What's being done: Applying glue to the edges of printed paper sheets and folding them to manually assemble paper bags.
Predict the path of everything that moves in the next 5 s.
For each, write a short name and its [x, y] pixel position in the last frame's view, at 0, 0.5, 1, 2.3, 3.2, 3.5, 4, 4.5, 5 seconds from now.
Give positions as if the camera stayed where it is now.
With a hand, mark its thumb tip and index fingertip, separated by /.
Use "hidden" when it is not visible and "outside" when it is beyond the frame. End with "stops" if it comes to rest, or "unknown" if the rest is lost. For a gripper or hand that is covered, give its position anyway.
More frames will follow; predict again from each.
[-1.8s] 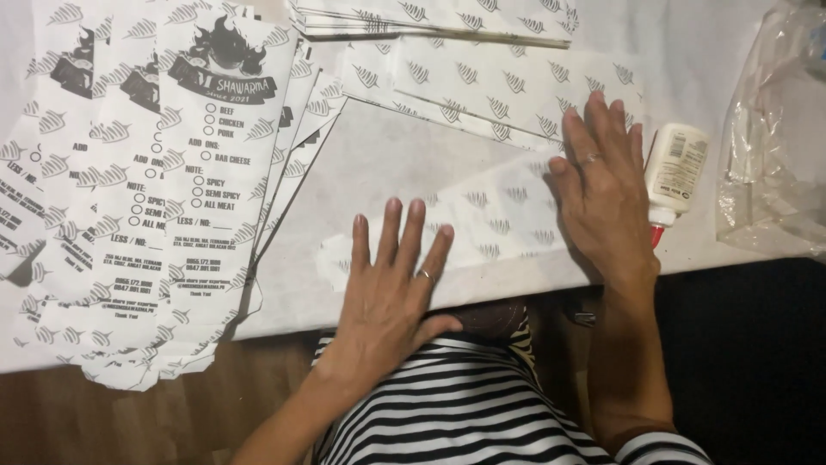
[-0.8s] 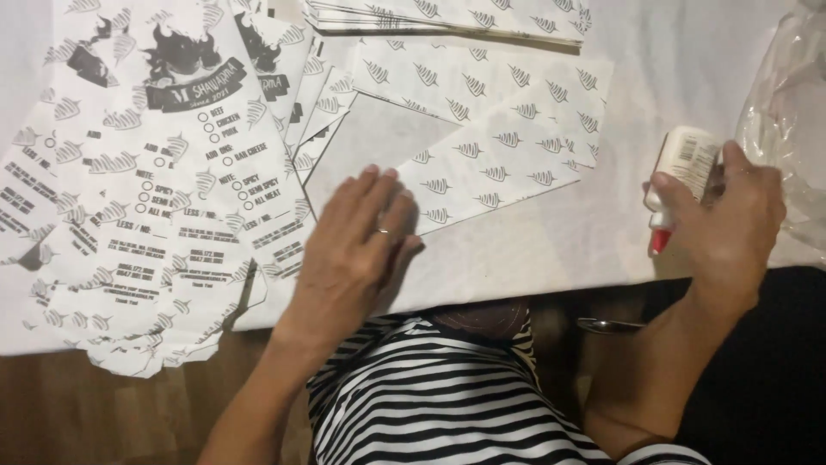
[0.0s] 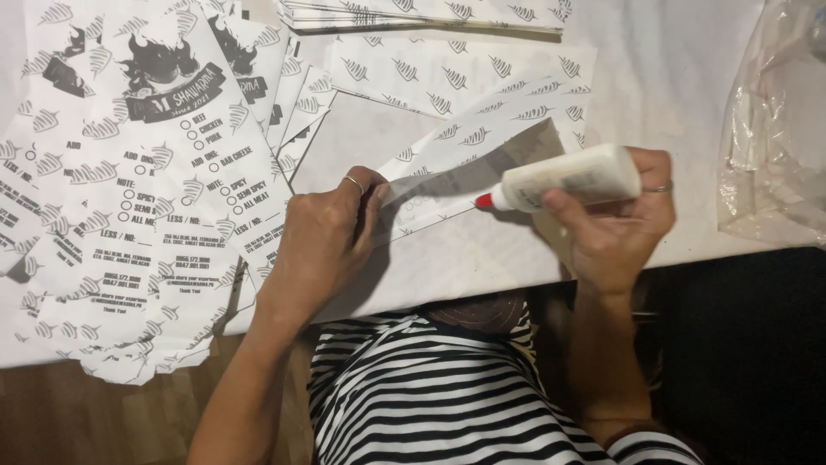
white glue bottle with red tip: [568, 181] [684, 159] [583, 169] [660, 174] stops
printed paper bag: [458, 168] [467, 167] [456, 159] [461, 160] [461, 160] [458, 163] [477, 162] [469, 170] [457, 263]
left hand: [383, 190]/[375, 193] [380, 190]/[374, 191] [375, 183]/[373, 193] [378, 233]/[412, 211] [394, 236]/[418, 219] [387, 275]/[401, 232] [445, 261]/[404, 192] [469, 293]/[431, 189] [402, 307]/[414, 291]
right hand: [548, 188]/[605, 165] [672, 147]/[740, 161] [571, 167]/[627, 161] [680, 153]/[700, 132] [497, 205]/[494, 183] [495, 240]/[507, 186] [424, 221]/[425, 155] [524, 135]/[547, 74] [524, 136]/[547, 74]

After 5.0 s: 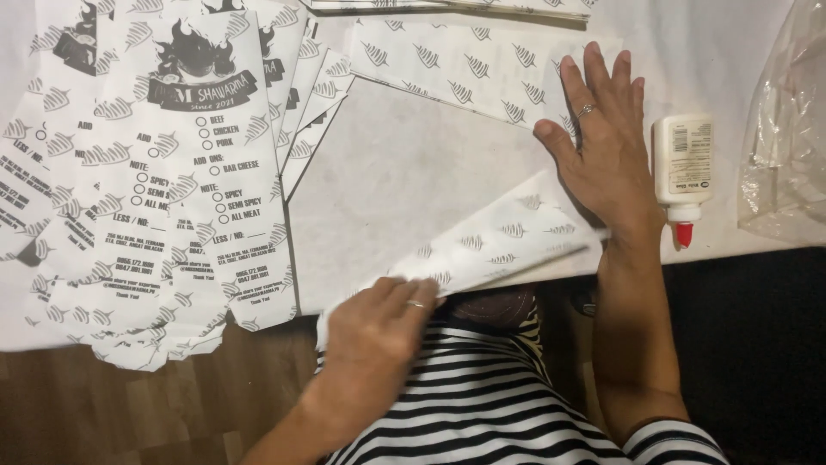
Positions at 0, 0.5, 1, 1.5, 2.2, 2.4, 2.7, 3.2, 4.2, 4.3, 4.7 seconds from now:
white glue bottle with red tip: [685, 169] [685, 169] [679, 178] [647, 162] [726, 135] [704, 133] [590, 148] [435, 185] [694, 147] stops
printed paper bag: [471, 252] [180, 161] [190, 169] stops
printed paper bag: [478, 71] [487, 133] [483, 122] [499, 136] [503, 132] [501, 131] [483, 124] [457, 123] [473, 123] stops
left hand: [415, 295]/[427, 280] [153, 175]/[103, 171] [432, 169]/[437, 127] [426, 165]/[413, 171] [401, 173]/[402, 164] [422, 159]/[404, 159] [411, 133]/[406, 144] [403, 130]/[403, 142] [429, 185]/[442, 182] [425, 184]/[442, 181] [422, 205]/[441, 182]
right hand: [542, 124]/[568, 60] [584, 158]/[580, 104] [678, 154]/[700, 152] [650, 159]/[704, 145] [729, 123]/[793, 130] [705, 122]/[765, 127] [596, 149]/[641, 134] [453, 189]/[488, 149] [562, 151]/[561, 150] stops

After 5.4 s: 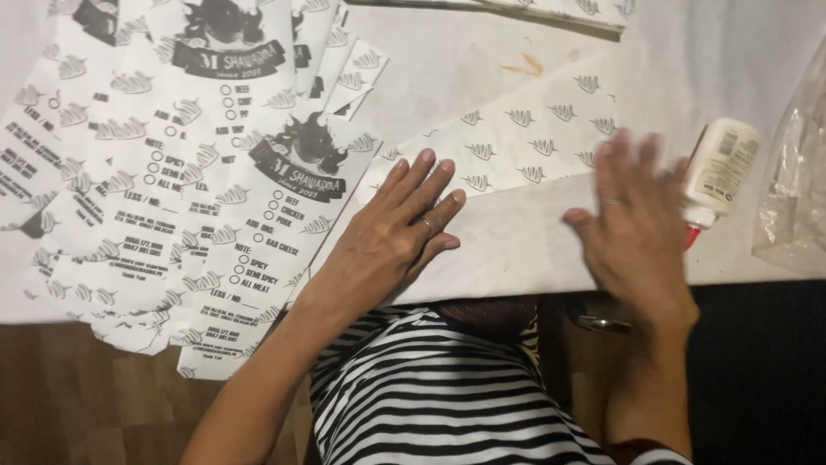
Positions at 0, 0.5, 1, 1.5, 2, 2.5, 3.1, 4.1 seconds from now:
printed paper bag: [503, 139] [500, 147] [511, 148] [503, 146] [514, 218] [352, 96] [236, 119] [184, 103]
pile of shawarma paper bags: [174, 161] [174, 161] [174, 161] [174, 161] [174, 161] [174, 161] [178, 138] [172, 122]
left hand: [458, 238]/[467, 191] [444, 246]/[451, 194] [444, 193]/[466, 145] [430, 230]/[414, 187] [474, 290]/[493, 229] [298, 178]/[266, 122] [228, 182]/[145, 113] [352, 136]/[343, 83]
right hand: [561, 213]/[603, 141] [515, 166]/[540, 87] [548, 144]/[604, 67] [550, 138]/[627, 61] [605, 114]/[636, 53] [747, 133]/[748, 63] [293, 210]/[252, 152] [557, 159]/[538, 125]

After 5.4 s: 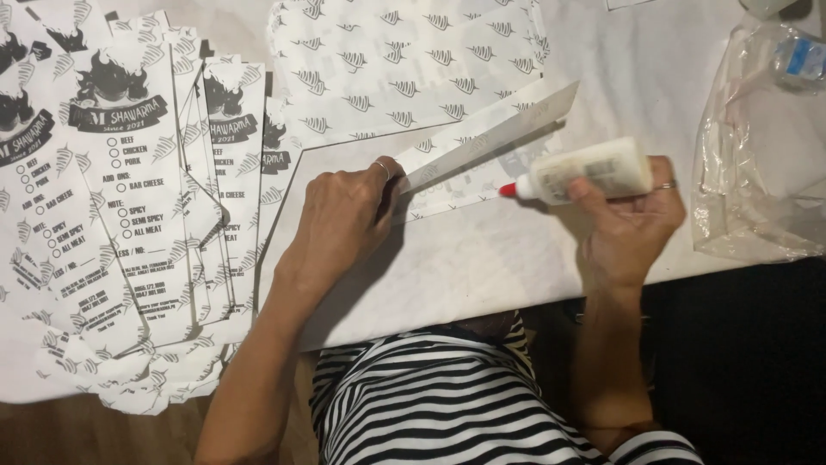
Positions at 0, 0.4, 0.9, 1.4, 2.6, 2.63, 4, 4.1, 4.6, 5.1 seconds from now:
white glue bottle with red tip: [583, 174] [674, 166] [547, 179] [407, 209] [664, 180] [664, 180] [659, 184] [658, 189] [578, 184] [691, 171]
printed paper bag: [458, 165] [468, 160] [462, 153] [464, 150] [452, 175] [449, 174] [193, 199] stops
left hand: [403, 181]/[387, 183] [397, 177]/[386, 179] [393, 164]/[392, 170] [391, 159]/[394, 166] [407, 254]/[385, 233] [418, 249]/[390, 239] [427, 222]/[422, 196] [428, 218]/[423, 198] [408, 194]/[399, 198] [401, 186]/[395, 194]
right hand: [579, 175]/[615, 168] [663, 164]/[711, 174] [520, 183]/[569, 169] [407, 224]/[437, 195] [556, 193]/[589, 159] [558, 187]/[588, 158] [641, 193]/[678, 173] [649, 188]/[672, 177] [573, 193]/[614, 176] [679, 167]/[732, 172]

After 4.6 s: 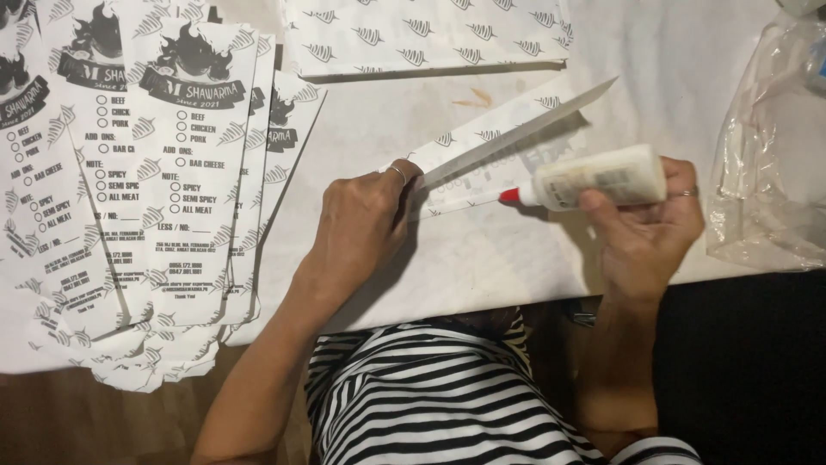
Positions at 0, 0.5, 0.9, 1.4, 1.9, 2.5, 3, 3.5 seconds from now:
white glue bottle with red tip: [594, 180] [710, 172] [655, 166] [469, 194] [639, 167] [672, 182] [672, 182] hidden
printed paper bag: [478, 158] [484, 158] [483, 157] [482, 135] [475, 163] stops
left hand: [415, 183]/[406, 187] [409, 175]/[402, 183] [406, 166]/[401, 178] [401, 155]/[405, 163] [436, 218]/[430, 203] [431, 244]/[441, 210] [401, 266]/[404, 216] [498, 291]/[476, 194]
right hand: [586, 190]/[630, 174] [696, 167]/[751, 175] [648, 167]/[697, 164] [470, 206]/[508, 175] [656, 159]/[682, 151] [473, 223]/[485, 170] [557, 214]/[603, 151] [593, 134]/[599, 138]

